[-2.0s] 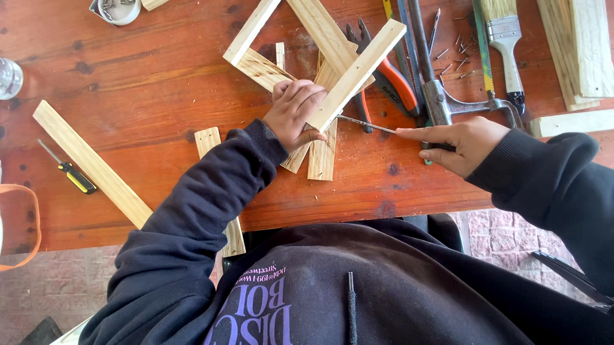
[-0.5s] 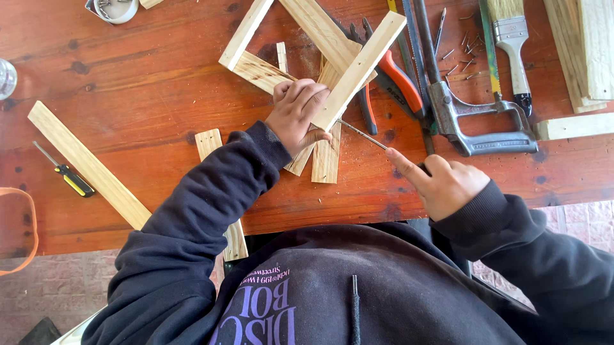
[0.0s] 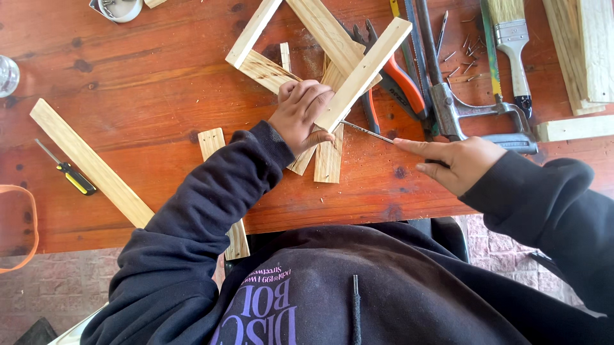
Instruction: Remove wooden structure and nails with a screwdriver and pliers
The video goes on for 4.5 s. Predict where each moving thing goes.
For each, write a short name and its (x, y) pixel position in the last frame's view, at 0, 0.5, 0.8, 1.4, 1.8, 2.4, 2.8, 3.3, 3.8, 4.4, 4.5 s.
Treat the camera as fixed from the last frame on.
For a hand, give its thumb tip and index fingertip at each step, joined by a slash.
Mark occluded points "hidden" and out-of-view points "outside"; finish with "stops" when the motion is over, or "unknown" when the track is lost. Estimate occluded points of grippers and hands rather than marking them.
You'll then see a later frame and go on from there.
wooden slat frame: (326, 36) (329, 39) (320, 17) outside (273, 36) (240, 30) (248, 31) (258, 27) (256, 33) (259, 16) (258, 21)
pine slat with nail holes: (266, 72) (266, 70) (243, 52) (253, 118) (266, 135) (286, 145) (288, 145) (289, 139) (293, 143) (308, 136) (308, 137)
long screwdriver with black and green handle: (395, 143) (392, 151) (412, 144) (382, 137) (390, 131) (394, 133) hidden hidden hidden hidden hidden
left hand: (333, 141)/(332, 94) (331, 141)/(334, 95) (300, 104)/(312, 67) outside/(226, 22) outside/(268, 22) (346, 46)/(323, 47) (352, 41)/(336, 46) (361, 41)/(343, 47) (359, 48)/(337, 50) (374, 37)/(342, 33) (374, 31)/(341, 30)
right hand: (422, 165)/(399, 139) (422, 174)/(393, 152) (445, 171)/(420, 147) (404, 161)/(403, 142) (407, 153)/(406, 137) (377, 100)/(370, 61) (332, 95)/(329, 87) (333, 91)/(333, 85) (332, 98)/(332, 100) (344, 90)/(342, 69) (347, 92)/(340, 63)

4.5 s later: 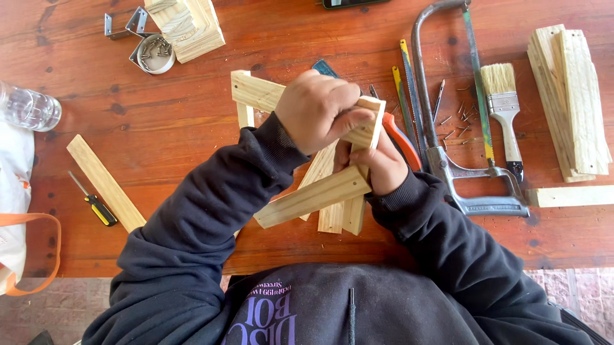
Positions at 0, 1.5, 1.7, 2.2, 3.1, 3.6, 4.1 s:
wooden slat frame: (273, 98) (320, 124) (323, 125) (318, 118) stops
pine slat with nail holes: (312, 196) (260, 178) (259, 180) (259, 185) (259, 185) (262, 182) (258, 199)
long screwdriver with black and green handle: hidden (398, 215) (383, 209) (364, 213) (343, 208) (341, 201) (346, 196)
left hand: (371, 117)/(344, 111) (321, 187)/(321, 158) (322, 187)/(324, 155) (324, 181)/(321, 150) (318, 184)/(314, 152) (321, 181)/(314, 157) (320, 189)/(308, 155)
right hand: (350, 155)/(344, 129) (427, 241)/(406, 219) (408, 237)/(389, 218) (378, 245)/(362, 222) (357, 245)/(344, 212) (356, 237)/(345, 206) (362, 233)/(351, 202)

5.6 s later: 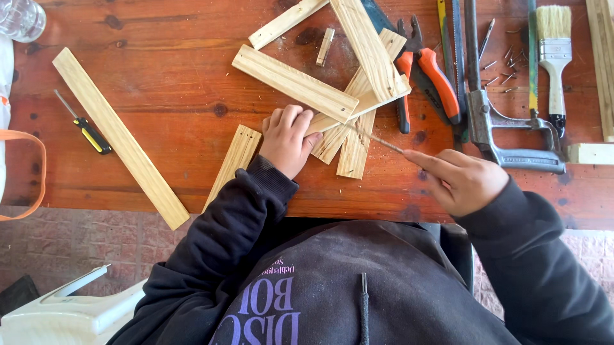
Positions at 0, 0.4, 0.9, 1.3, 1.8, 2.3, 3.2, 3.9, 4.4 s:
wooden slat frame: (369, 48) (368, 50) (373, 53) (373, 50) (366, 40) (350, 36) (349, 22) (360, 38) (349, 47)
pine slat with nail holes: (295, 83) (293, 85) (298, 85) (297, 82) (293, 80) (278, 73) (266, 74) (281, 78) (253, 57)
long screwdriver with black and green handle: (401, 151) (406, 136) (391, 135) (362, 143) (368, 136) (453, 98) (402, 83) stops
left hand: (320, 133)/(310, 116) (317, 135)/(311, 118) (329, 139)/(312, 120) (330, 138)/(316, 121) (326, 130)/(312, 118) (304, 119)/(314, 90) (303, 117)/(312, 84) (298, 127)/(310, 91) (331, 124)/(336, 59)
right hand: (435, 169)/(409, 153) (440, 153)/(413, 139) (423, 164)/(397, 139) (380, 185)/(365, 150) (398, 171)/(379, 139) (465, 147)/(467, 120) (319, 96)/(326, 90) (370, 89)/(384, 73) (351, 89)/(363, 79)

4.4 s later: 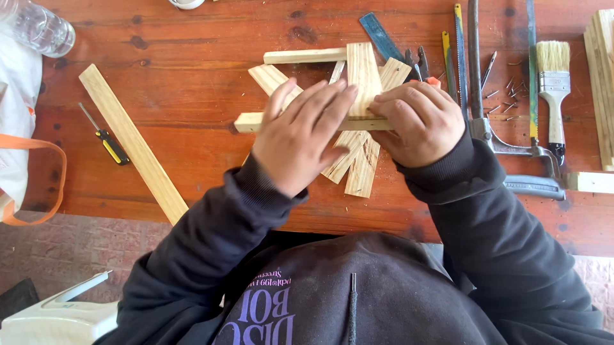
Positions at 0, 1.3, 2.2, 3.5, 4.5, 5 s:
wooden slat frame: (364, 79) (364, 79) (350, 84) (326, 78) (328, 68) (332, 73)
pine slat with nail holes: (275, 84) (280, 84) (266, 71) (247, 63) (245, 76) (231, 89)
orange-handled pliers: (422, 79) (422, 79) (422, 79) (418, 85) (343, 153) (350, 169)
left hand: (344, 146)/(352, 90) (344, 122)/(342, 103) (331, 129)/(336, 115) (324, 141)/(309, 116) (323, 139)/(319, 115) (334, 162)/(336, 131)
right hand: (365, 117)/(377, 107) (354, 131)/(353, 107) (337, 142)/(342, 128) (425, 122)/(436, 108) (367, 172)/(368, 167) (371, 186)/(370, 178)

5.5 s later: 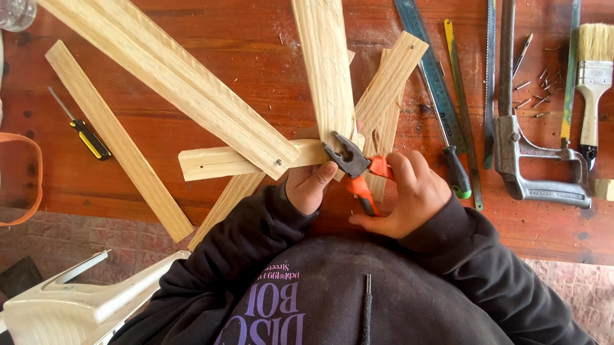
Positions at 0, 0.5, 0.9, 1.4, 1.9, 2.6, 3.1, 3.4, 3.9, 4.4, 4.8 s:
wooden slat frame: (326, 62) (319, 64) (315, 68) (309, 67) (359, 66) (358, 65) (385, 61) (416, 74) (404, 70) (395, 72) (408, 60)
pine slat with nail holes: (182, 81) (174, 84) (167, 87) (148, 96) (270, 68) (274, 59) (271, 75) (283, 84) (273, 93) (276, 87) (301, 124)
orange-handled pliers: (365, 172) (364, 175) (362, 173) (367, 170) (366, 168) (377, 165) (392, 172) (385, 173) (389, 170) (387, 169) (409, 165)
left hand: (337, 164)/(334, 129) (329, 162)/(325, 130) (321, 162)/(318, 129) (323, 159)/(328, 118) (333, 149)/(334, 129) (305, 128)/(304, 103) (335, 133)/(341, 108) (346, 153)/(362, 117) (360, 155)/(363, 119) (362, 154)/(359, 120) (320, 173)/(347, 156)
right hand: (350, 217)/(388, 161) (354, 211)/(388, 174) (357, 207)/(389, 173) (360, 203)/(387, 169) (372, 206)/(390, 178) (390, 210)/(402, 172) (405, 201)/(419, 175) (387, 202)/(408, 171) (389, 210)/(414, 169) (393, 217)/(406, 173) (424, 206)/(433, 160)

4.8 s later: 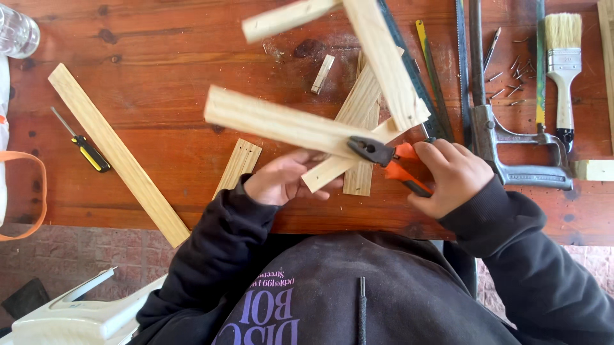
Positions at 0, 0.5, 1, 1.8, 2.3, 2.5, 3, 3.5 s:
wooden slat frame: (384, 59) (356, 77) (347, 73) (331, 72) (299, 62) (297, 58) (292, 51) (292, 51)
pine slat with nail holes: (288, 125) (287, 153) (282, 168) (276, 173) (338, 74) (342, 72) (330, 76) (349, 67)
orange-handled pliers: (393, 158) (383, 168) (380, 174) (386, 174) (400, 152) (404, 150) (379, 157) (520, 99)
left hand: (306, 168)/(333, 152) (343, 164)/(350, 186) (342, 178)/(346, 191) (348, 170)/(353, 195) (337, 171)/(340, 152) (323, 153)/(323, 125) (337, 107)/(350, 99) (331, 116)/(354, 112)
right hand: (412, 198)/(417, 152) (413, 203)/(410, 164) (407, 214)/(410, 173) (404, 225)/(392, 207) (406, 199)/(412, 175) (406, 198)/(407, 177) (387, 202)/(384, 179) (505, 152)/(520, 136)

